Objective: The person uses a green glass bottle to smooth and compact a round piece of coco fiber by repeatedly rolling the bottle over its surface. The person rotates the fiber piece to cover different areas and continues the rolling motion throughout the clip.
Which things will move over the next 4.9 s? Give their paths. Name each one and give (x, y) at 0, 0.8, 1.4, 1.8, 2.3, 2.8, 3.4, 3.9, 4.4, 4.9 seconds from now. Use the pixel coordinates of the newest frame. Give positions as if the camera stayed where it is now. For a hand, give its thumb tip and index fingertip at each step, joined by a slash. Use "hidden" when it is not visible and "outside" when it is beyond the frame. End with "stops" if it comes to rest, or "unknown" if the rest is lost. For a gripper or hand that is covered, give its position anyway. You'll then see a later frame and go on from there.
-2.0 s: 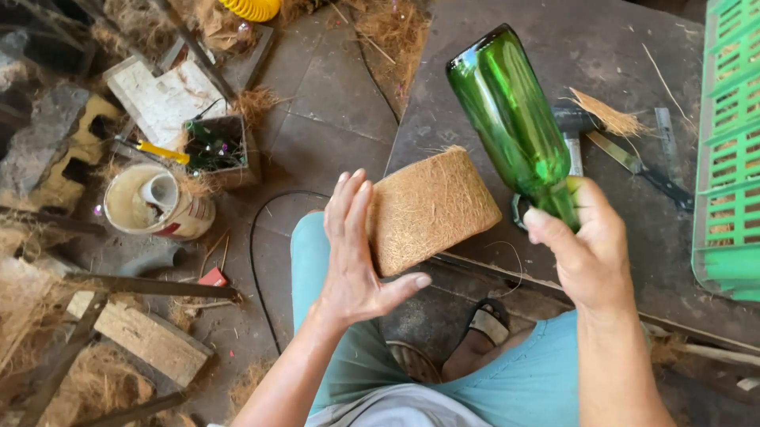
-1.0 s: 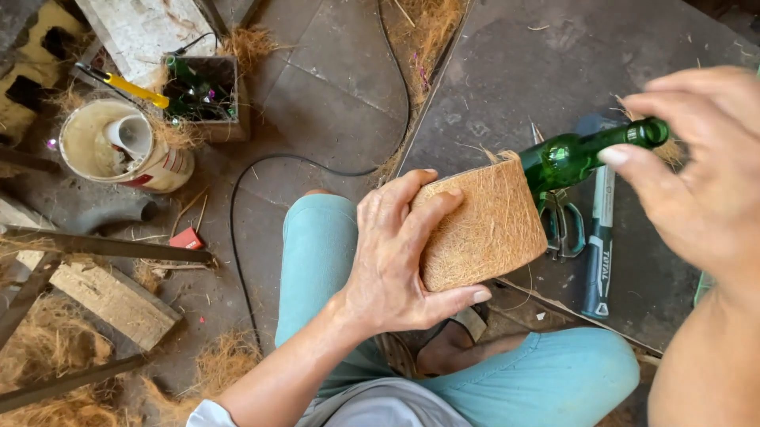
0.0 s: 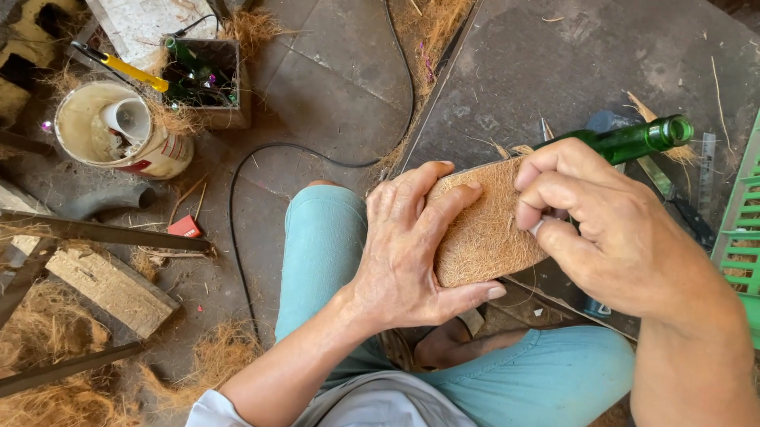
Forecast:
round coco fiber pot: (487, 222) (487, 226) (493, 225) (492, 226) (494, 227) (503, 227) (505, 232) (496, 233) (466, 230) (494, 227)
left hand: (500, 292)/(473, 193) (499, 295)/(477, 194) (511, 297)/(484, 193) (515, 298)/(493, 190) (516, 298)/(494, 192) (518, 298)/(492, 193) (500, 308)/(467, 197) (491, 307)/(442, 189) (422, 302)/(370, 168) (397, 161)/(444, 123)
right hand: (553, 224)/(530, 231) (520, 222)/(521, 222) (562, 243)/(521, 216) (548, 232)/(536, 229) (564, 234)/(558, 231) (605, 239)/(607, 248) (669, 248)/(655, 221) (638, 320)/(542, 211) (616, 261)/(526, 189) (628, 354)/(592, 252)

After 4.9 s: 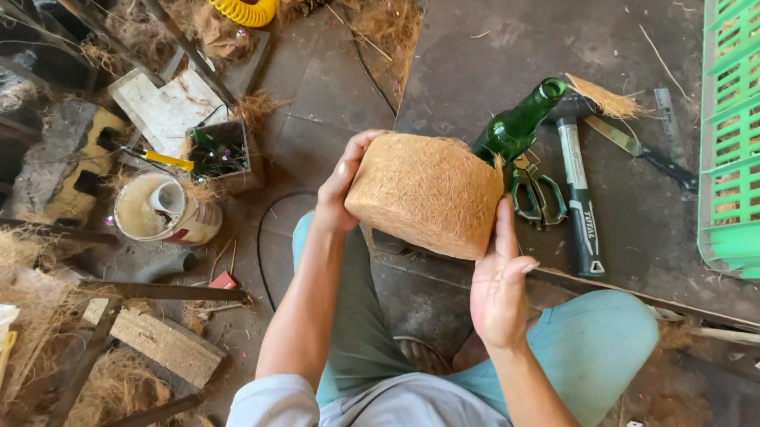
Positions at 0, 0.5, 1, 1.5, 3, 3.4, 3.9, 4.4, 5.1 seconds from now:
round coco fiber pot: (425, 195) (423, 196) (418, 197) (423, 198) (431, 208) (423, 214) (432, 225) (427, 210) (439, 209)
left hand: (345, 163)/(381, 129) (357, 195)/(361, 142) (351, 196)/(360, 146) (356, 200)/(360, 153) (343, 216)/(352, 177) (324, 219)/(343, 184) (351, 238)/(351, 202) (365, 242)/(363, 215) (447, 279)/(372, 233)
right hand: (533, 261)/(502, 194) (484, 245)/(515, 199) (486, 215)/(487, 183) (501, 176)/(496, 170) (530, 215)/(499, 183) (531, 212)/(479, 186) (516, 195)/(470, 185) (537, 188)/(503, 182) (533, 126)/(593, 67)

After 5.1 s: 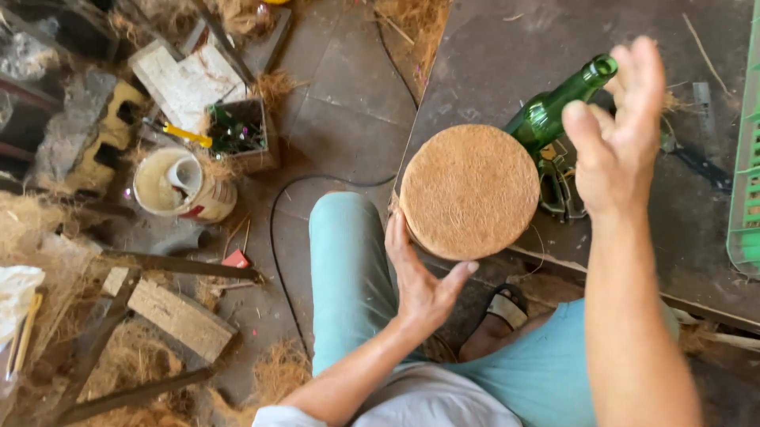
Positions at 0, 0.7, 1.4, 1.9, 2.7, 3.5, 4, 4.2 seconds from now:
green glass bottle: (546, 116) (561, 170) (571, 162) (537, 155) (521, 162) (527, 150) (592, 119) (579, 159)
round coco fiber pot: (468, 192) (480, 191) (483, 187) (475, 181) (480, 184) (480, 186) (480, 182) (472, 174)
left hand: (472, 264)/(397, 214) (479, 281)/(401, 190) (444, 182)/(422, 144) (440, 178)/(415, 141) (480, 187)/(446, 138) (478, 192)/(443, 135) (467, 200)/(409, 162) (441, 142)/(430, 116)
right hand: (577, 107)/(645, 46) (584, 202)/(574, 191) (568, 223)/(603, 176) (557, 236)/(549, 181) (545, 245)/(535, 185) (560, 214)/(566, 144) (570, 176)/(562, 170) (558, 227)/(548, 213)

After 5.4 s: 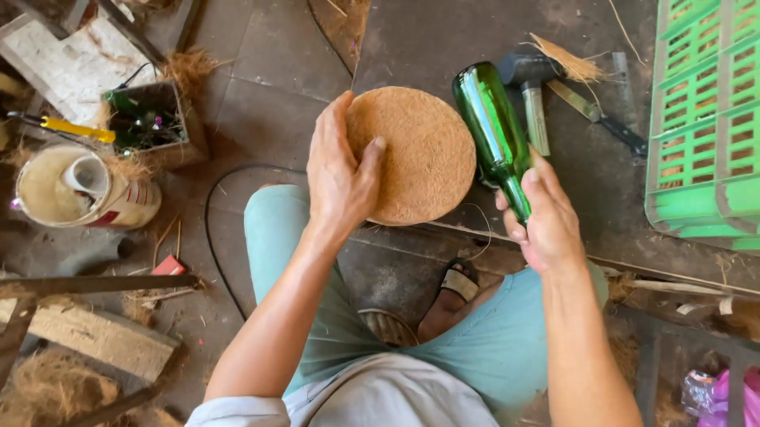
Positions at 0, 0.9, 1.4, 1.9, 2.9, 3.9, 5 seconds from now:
green glass bottle: (495, 133) (510, 134) (509, 110) (556, 69) (496, 117) (510, 71) (430, 109)
round coco fiber pot: (406, 155) (420, 145) (420, 144) (416, 148) (400, 135) (406, 141) (406, 141)
left hand: (376, 141)/(349, 96) (426, 140)/(387, 90) (422, 142)/(384, 84) (403, 172)/(335, 128) (389, 132)/(340, 75) (423, 32)/outside (395, 60)/(405, 32)
right hand: (530, 171)/(523, 142) (534, 179)/(518, 151) (556, 141)/(547, 109) (507, 152)/(519, 125) (496, 179)/(541, 119) (545, 112)/(520, 104) (473, 174)/(455, 119)

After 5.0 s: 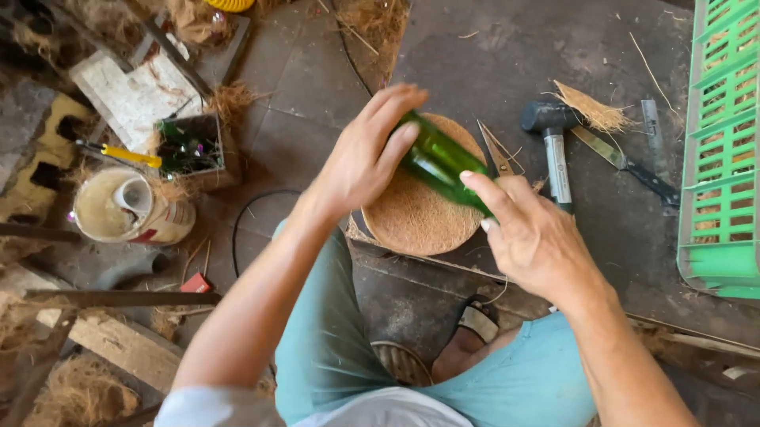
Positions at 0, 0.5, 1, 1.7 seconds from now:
green glass bottle: (446, 164) (533, 100) (564, 186) (546, 183)
left hand: (413, 125)/(425, 97) (388, 209)/(352, 172) (392, 143)/(384, 112) (450, 196)/(435, 144)
right hand: (488, 226)/(470, 176) (489, 179)/(494, 155) (518, 249)/(530, 223) (542, 239)/(578, 207)

